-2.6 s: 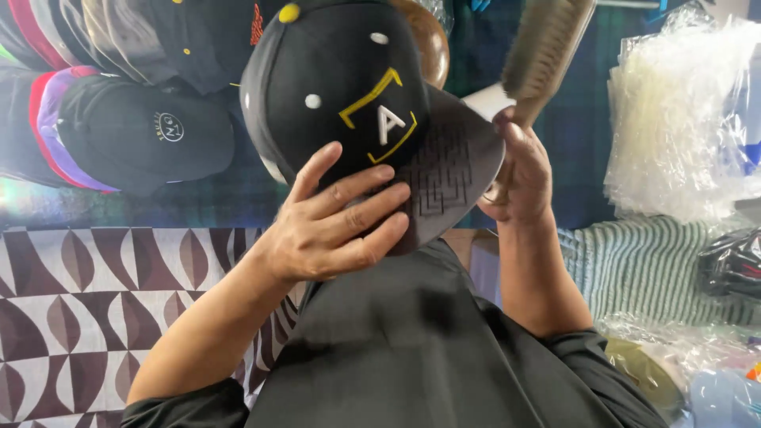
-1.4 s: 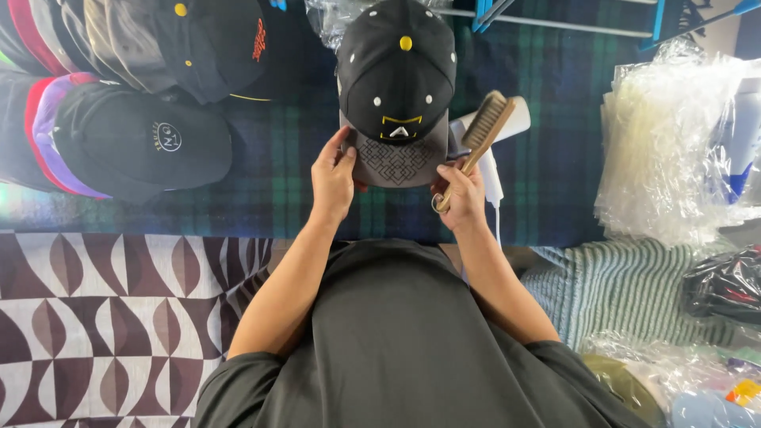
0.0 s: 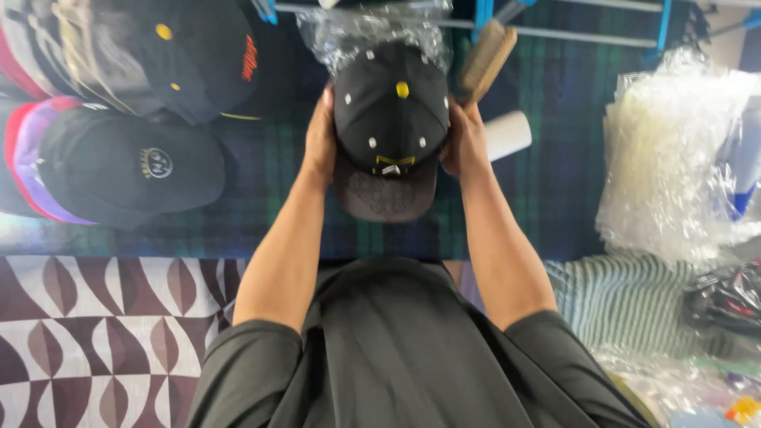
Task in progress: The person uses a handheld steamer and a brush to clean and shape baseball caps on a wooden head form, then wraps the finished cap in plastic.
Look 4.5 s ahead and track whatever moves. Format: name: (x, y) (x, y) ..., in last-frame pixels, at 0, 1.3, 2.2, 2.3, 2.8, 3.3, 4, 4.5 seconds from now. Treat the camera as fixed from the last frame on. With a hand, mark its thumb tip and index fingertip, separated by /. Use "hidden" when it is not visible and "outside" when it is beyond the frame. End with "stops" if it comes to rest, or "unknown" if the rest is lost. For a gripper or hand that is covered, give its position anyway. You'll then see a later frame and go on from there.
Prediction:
black cap with A logo and grey brim: (390, 128) (379, 120) (380, 137) (384, 128) (384, 131) (373, 128) (375, 121) (376, 122)
wooden brush: (480, 78) (455, 144) (411, 116) (451, 79) (457, 89) (454, 114) (444, 77) (451, 46)
left hand: (324, 88)/(337, 74) (326, 166)/(320, 158) (318, 60)/(342, 64) (316, 73)/(334, 74) (347, 173)/(331, 145) (349, 180)/(329, 152) stops
right hand: (449, 93)/(447, 82) (430, 165)/(436, 162) (444, 131)/(445, 104) (459, 111)/(465, 86) (455, 129)/(463, 100) (446, 143)/(454, 124) (465, 98)/(456, 90) (467, 75)/(463, 69)

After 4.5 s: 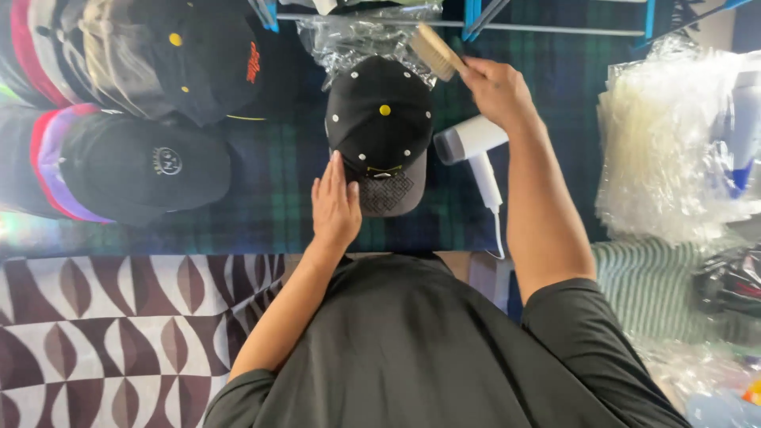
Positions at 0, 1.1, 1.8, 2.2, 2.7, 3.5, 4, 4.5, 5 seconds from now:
black cap with A logo and grey brim: (379, 133) (380, 141) (383, 134) (380, 127) (386, 132) (384, 150) (381, 150) (380, 145) (381, 137)
wooden brush: (449, 61) (330, 81) (321, 160) (306, 174) (382, 176) (379, 93) (451, 90) (459, 135) (479, 91)
left hand: (357, 192)/(339, 161) (321, 86)/(317, 101) (328, 181)/(311, 164) (320, 191)/(310, 183) (355, 202)/(336, 187) (352, 212)/(351, 200) (349, 216)/(348, 205) (345, 209)/(339, 197) (348, 207)/(337, 196)
right hand: (465, 87)/(462, 81) (438, 169)/(441, 162) (419, 176)/(422, 169) (393, 210)/(396, 189) (405, 178)/(395, 154) (407, 100)/(397, 83) (463, 102)/(460, 105) (466, 157)/(465, 146) (483, 127)/(483, 113)

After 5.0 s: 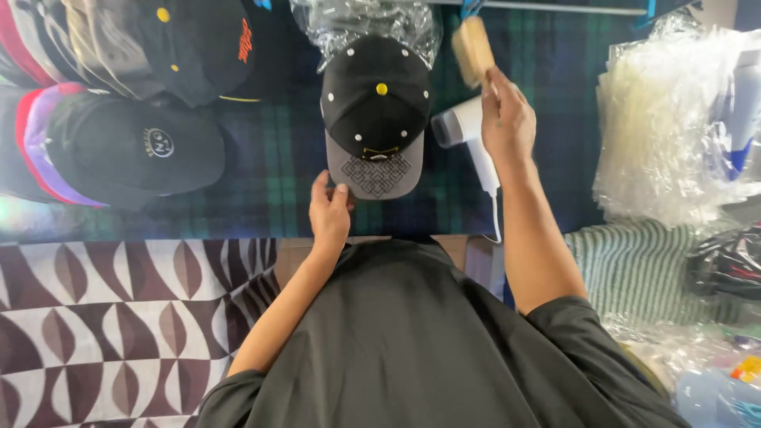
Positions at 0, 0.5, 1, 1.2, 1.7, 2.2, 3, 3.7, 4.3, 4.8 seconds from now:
wooden brush: (478, 65) (382, 80) (306, 93) (294, 99) (298, 167) (322, 164) (480, 150) (456, 193) (389, 228) (278, 153)
left hand: (343, 189)/(332, 178) (381, 109)/(364, 78) (294, 80)/(290, 112) (289, 113)/(290, 107) (308, 178)/(312, 179) (296, 194)/(318, 186) (320, 175)/(333, 176) (339, 171)/(343, 175) (387, 269)/(382, 230) (285, 173)/(272, 169)
right hand: (481, 104)/(482, 90) (389, 187)/(398, 157) (431, 177)/(434, 165) (423, 176)/(428, 167) (399, 192)/(400, 184) (352, 187)/(345, 171) (476, 171)/(480, 166) (459, 216)/(466, 206) (413, 256)/(419, 234) (435, 145)/(436, 136)

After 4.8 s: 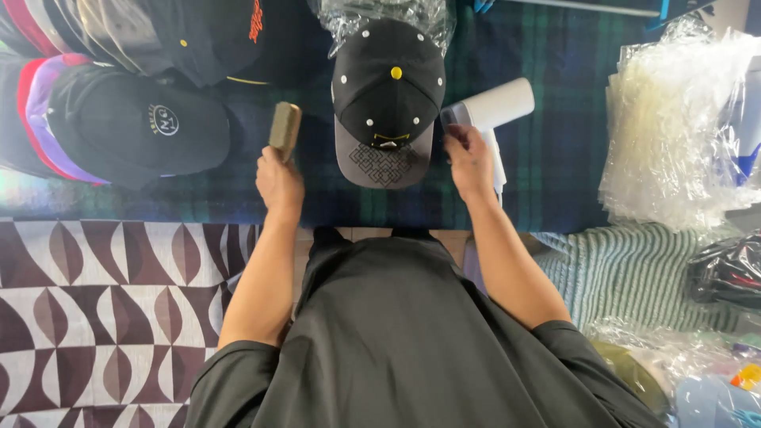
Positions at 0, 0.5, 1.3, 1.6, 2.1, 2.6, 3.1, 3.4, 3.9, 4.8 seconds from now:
black cap with A logo and grey brim: (386, 102) (385, 105) (393, 94) (391, 108) (412, 132) (411, 160) (411, 199) (405, 191) (406, 164) (397, 158)
left hand: (288, 162)/(276, 157) (335, 126)/(332, 117) (342, 124)/(333, 109) (343, 138)/(308, 85) (338, 145)/(334, 83) (333, 157)/(337, 145) (332, 155)/(345, 153) (328, 146)/(349, 137) (331, 119)/(342, 98) (317, 97)/(386, 69)
right hand: (442, 139)/(444, 130) (428, 131)/(432, 118) (437, 129)/(442, 118) (444, 141)/(483, 82) (470, 154)/(498, 91) (489, 160)/(482, 142) (498, 149)/(494, 160) (486, 130)/(464, 129) (526, 152)/(461, 125) (552, 173)/(490, 152)

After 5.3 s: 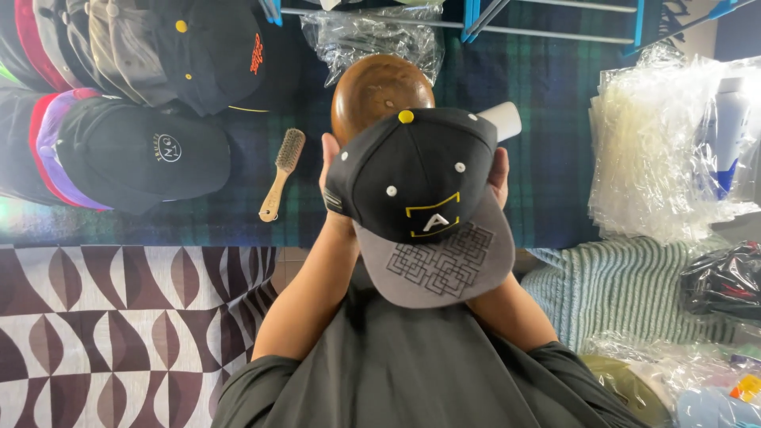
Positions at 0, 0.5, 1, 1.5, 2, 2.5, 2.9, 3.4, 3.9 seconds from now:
black cap with A logo and grey brim: (416, 204) (409, 227) (393, 190) (394, 152) (417, 26) outside outside outside outside
left hand: (314, 148)/(372, 130) (334, 140)/(339, 124) (298, 136)/(298, 122) (320, 137)/(327, 124) (337, 29)/(330, 17) outside outside outside outside
right hand: (547, 213)/(485, 194) (503, 191)/(436, 173) (491, 194)/(436, 181) (484, 164)/(439, 153) (485, 60)/(468, 52) outside outside outside outside

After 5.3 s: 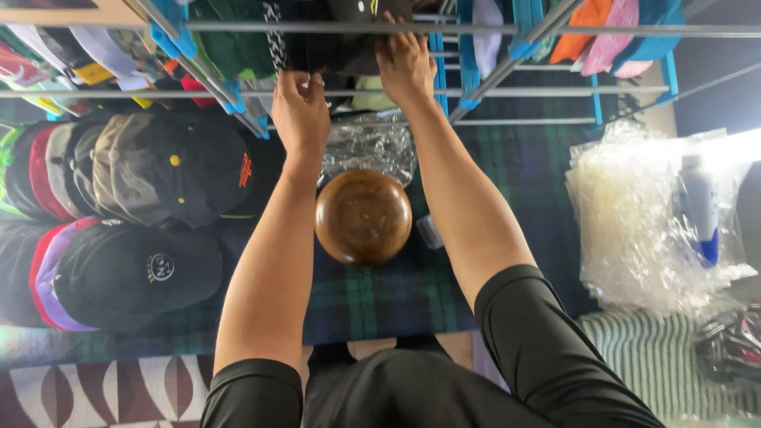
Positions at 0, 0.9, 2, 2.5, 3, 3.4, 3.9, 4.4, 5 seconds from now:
clear plastic bag: (369, 145) (364, 121) (392, 253) (388, 257) (387, 275) (390, 275) (390, 269) (383, 270) (387, 261)
left hand: (319, 85)/(311, 91) (298, 233)/(299, 226) (319, 323)/(317, 302) (316, 342)/(311, 325) (302, 344)/(299, 330) (319, 335)/(316, 319) (311, 335)/(313, 328) (307, 346)/(311, 337) (306, 355)/(308, 343)
right hand: (380, 51)/(385, 22) (431, 128)/(436, 114) (450, 217)/(471, 188) (347, 197)/(354, 188) (356, 208)/(374, 193) (368, 201)/(369, 189) (376, 175)/(378, 167) (359, 184)/(355, 176) unknown

